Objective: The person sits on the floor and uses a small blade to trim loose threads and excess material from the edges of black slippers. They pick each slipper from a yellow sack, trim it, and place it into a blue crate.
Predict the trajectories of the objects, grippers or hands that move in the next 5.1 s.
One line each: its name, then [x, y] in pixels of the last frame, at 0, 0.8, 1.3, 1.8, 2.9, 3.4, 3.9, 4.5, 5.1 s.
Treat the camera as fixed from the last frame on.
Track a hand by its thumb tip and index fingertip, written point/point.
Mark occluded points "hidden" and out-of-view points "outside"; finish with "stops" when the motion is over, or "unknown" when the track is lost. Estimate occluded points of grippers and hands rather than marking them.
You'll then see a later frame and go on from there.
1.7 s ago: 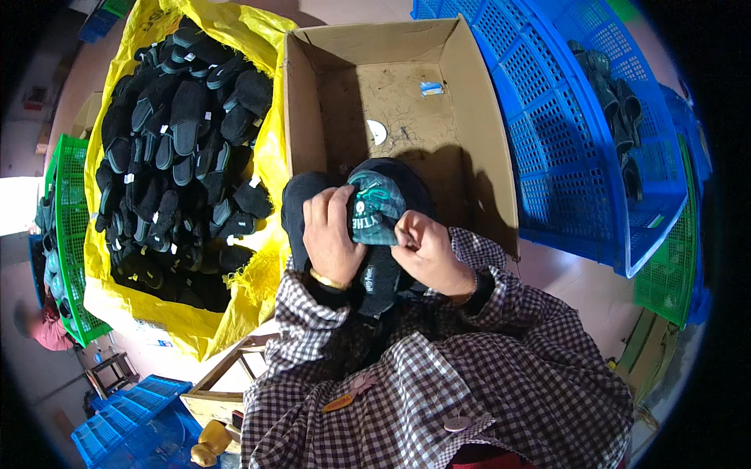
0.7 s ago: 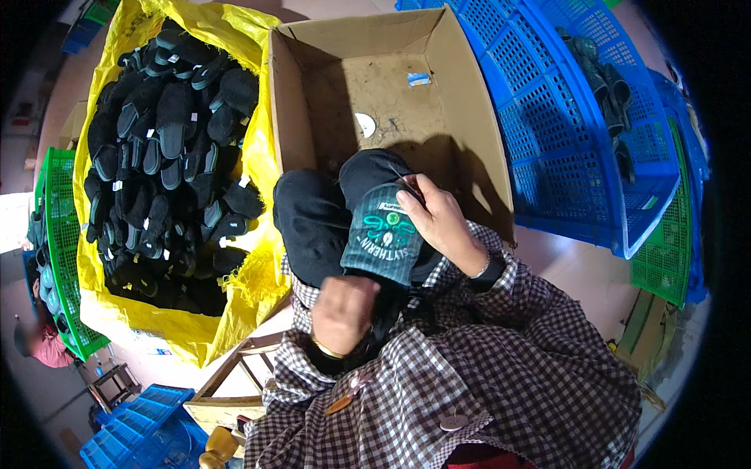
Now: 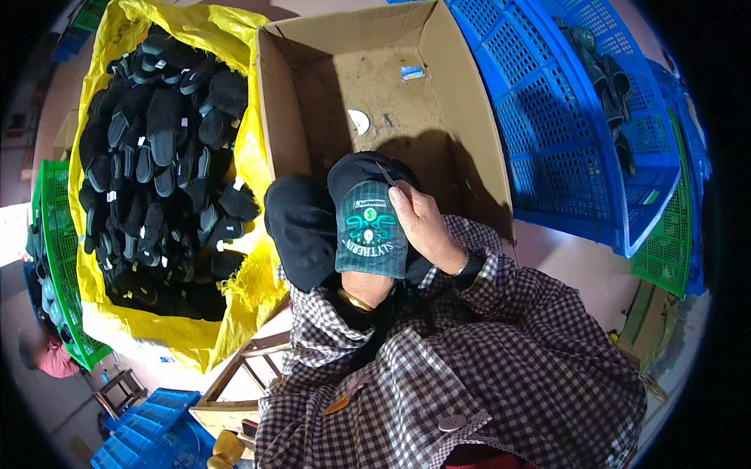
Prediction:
green plaid slipper with black fleece lining: [372, 234] [375, 243] [389, 227] [362, 255] [368, 290] [372, 293] [403, 241] [384, 242] [644, 93]
red-handled thread snips: [391, 181] [412, 205] [407, 158] [409, 188] [406, 232] [425, 233] [502, 188] [476, 184] [638, 146]
left hand: [396, 244]/[393, 211] [400, 264]/[398, 232] [414, 226]/[418, 189] [387, 249]/[389, 221] [415, 275]/[416, 235] [425, 291]/[435, 259] [335, 280]/[328, 249] [307, 249]/[315, 223] [227, 257]/[232, 249]
right hand: [391, 191]/[387, 193] [398, 209]/[405, 200] [404, 169]/[405, 177] [400, 201]/[390, 197] [390, 306]/[369, 216] [407, 290]/[403, 239] [471, 211]/[470, 196] [459, 192]/[445, 188] [641, 133]/[623, 108]

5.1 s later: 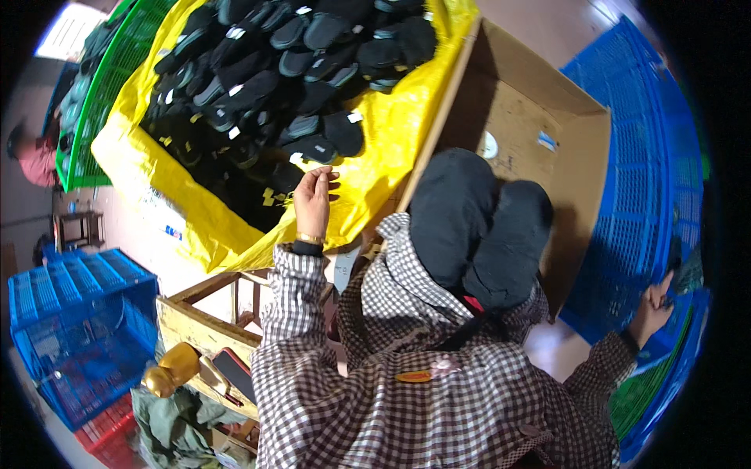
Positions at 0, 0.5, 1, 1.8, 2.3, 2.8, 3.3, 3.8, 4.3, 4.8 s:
green plaid slipper with black fleece lining: hidden hidden hidden hidden [300, 213] [345, 133] [508, 249] [522, 296] [520, 289] [525, 288]
red-handled thread snips: [664, 303] [607, 218] [605, 232] [612, 248] [603, 239] [576, 215] [569, 249] [543, 284] [548, 279] [550, 270]
left hand: [326, 175]/[334, 171] [294, 238]/[283, 237] [282, 238]/[256, 231] [274, 238]/[258, 219] [313, 215]/[294, 214] [339, 167]/[338, 142] [484, 317]/[487, 312] [536, 290]/[542, 276] [537, 259]/[528, 257] [540, 241]/[532, 245]
right hand: [671, 296]/[670, 272] [588, 215]/[582, 222] [587, 227]/[583, 231] [598, 235]/[592, 243] [588, 228]/[581, 231] [557, 211]/[545, 211] [539, 277]/[543, 240] [521, 311]/[529, 276] [550, 286]/[552, 285] [551, 275]/[551, 281]

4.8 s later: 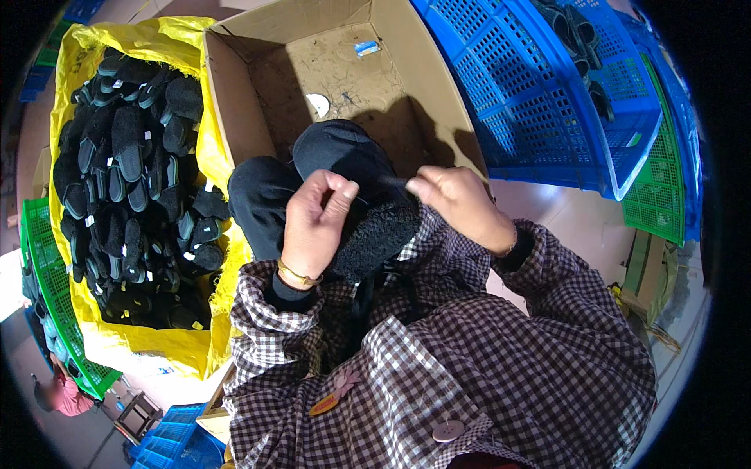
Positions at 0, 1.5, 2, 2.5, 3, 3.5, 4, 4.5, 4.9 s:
green plaid slipper with black fleece lining: [373, 238] [302, 235] [318, 234] [346, 200] [362, 171] [346, 216] [328, 229] [312, 234] [321, 223]
red-handled thread snips: [405, 188] [357, 195] [331, 190] [416, 104] [398, 162] [381, 213] [350, 220] [319, 185] [341, 171]
left hand: [348, 186]/[347, 193] [288, 224]/[321, 191] [308, 221]/[328, 202] [307, 186]/[305, 161] [320, 179]/[321, 180] [322, 202]/[330, 210] [313, 220]/[301, 232] [320, 255]/[289, 235] [326, 272]/[294, 229]
right hand: [404, 196]/[422, 193] [343, 213]/[364, 189] [321, 213]/[348, 188] [407, 130]/[399, 135] [398, 178]/[411, 139] [365, 244]/[366, 193] [337, 256]/[341, 216] [310, 228]/[298, 206] [320, 209]/[319, 193]

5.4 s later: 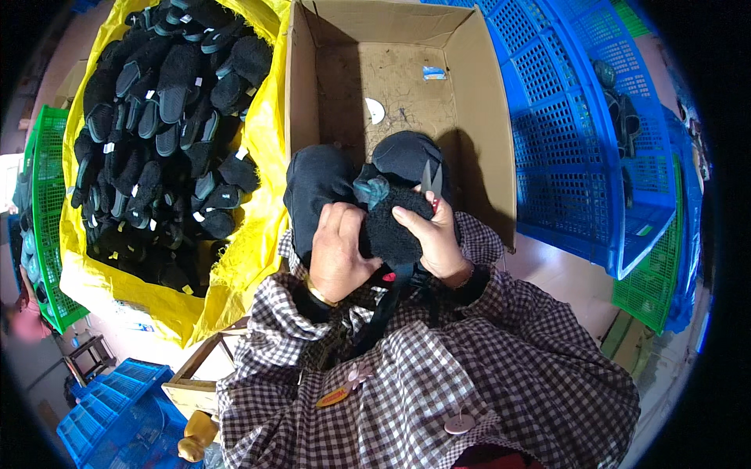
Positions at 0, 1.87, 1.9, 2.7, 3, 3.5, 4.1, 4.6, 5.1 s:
green plaid slipper with black fleece lining: [387, 220] [354, 222] [356, 221] [324, 226] [336, 226] [352, 248] [388, 255] [377, 238] [346, 230]
red-handled thread snips: [432, 190] [385, 205] [388, 205] [339, 211] [361, 199] [417, 194] hidden hidden hidden
left hand: [373, 255]/[363, 216] [355, 250]/[325, 231] [355, 251]/[326, 232] [344, 248]/[322, 240] [366, 265]/[327, 234] [357, 299]/[330, 244] [371, 274]/[379, 232] [357, 251]/[365, 221] [325, 244]/[317, 222]
right hand: [396, 210]/[404, 195] [362, 239]/[371, 209] [369, 242]/[380, 209] [344, 236]/[339, 209] [348, 222]/[344, 200] [401, 214]/[404, 200] [403, 282]/[404, 226] [394, 260]/[399, 210] [363, 241]/[368, 204]

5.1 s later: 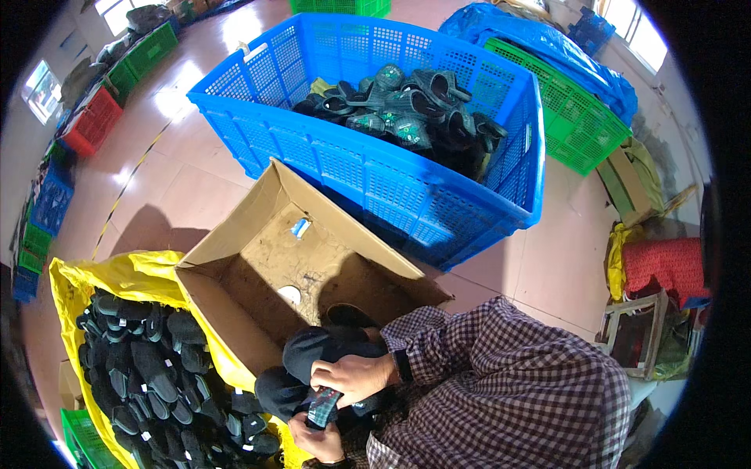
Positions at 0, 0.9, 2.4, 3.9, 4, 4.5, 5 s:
green plaid slipper with black fleece lining: [325, 407] [323, 388] [350, 387] [348, 388] [348, 387] [346, 381] [350, 387]
red-handled thread snips: hidden [315, 375] [339, 353] [338, 340] [340, 341] [338, 337] [336, 335]
left hand: [324, 421]/[306, 414] [320, 402]/[301, 395] [319, 389]/[312, 377] [365, 400]/[358, 375] [365, 395]/[357, 372] [364, 368]/[359, 344] [363, 385]/[356, 361]
right hand: [341, 404]/[319, 386] [329, 381]/[312, 365] [332, 373]/[346, 358] [335, 350]/[345, 348] [337, 352]/[345, 348] [337, 345]/[339, 341] [333, 344]/[341, 344]

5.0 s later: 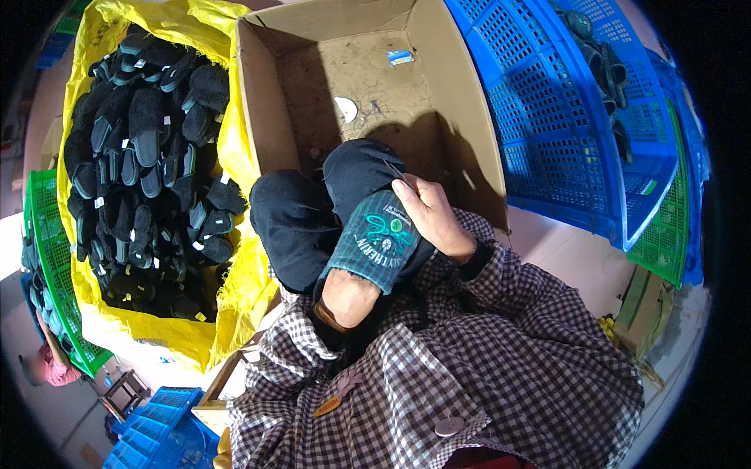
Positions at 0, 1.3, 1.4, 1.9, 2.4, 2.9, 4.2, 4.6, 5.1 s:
green plaid slipper with black fleece lining: [373, 244] [375, 261] [379, 272] [360, 279] [350, 260] [349, 229] [377, 205] [657, 70] hidden
red-handled thread snips: [398, 176] [416, 206] [418, 224] [369, 211] [373, 193] [385, 148] [461, 118] [645, 137] [472, 173]
left hand: [391, 252]/[402, 219] [378, 268]/[391, 233] [394, 271]/[404, 236] [401, 263]/[399, 240] [367, 280]/[360, 235] [316, 249]/[332, 212] [329, 264]/[301, 215] [220, 250]/[218, 240] [245, 225]/[253, 227]
right hand: [391, 184]/[393, 190] [410, 245]/[376, 214] [424, 293]/[368, 231] [367, 263]/[337, 227] [351, 257]/[338, 187] [367, 177]/[366, 167] [454, 131]/[453, 131] [639, 124]/[614, 98] [455, 168]/[453, 184]

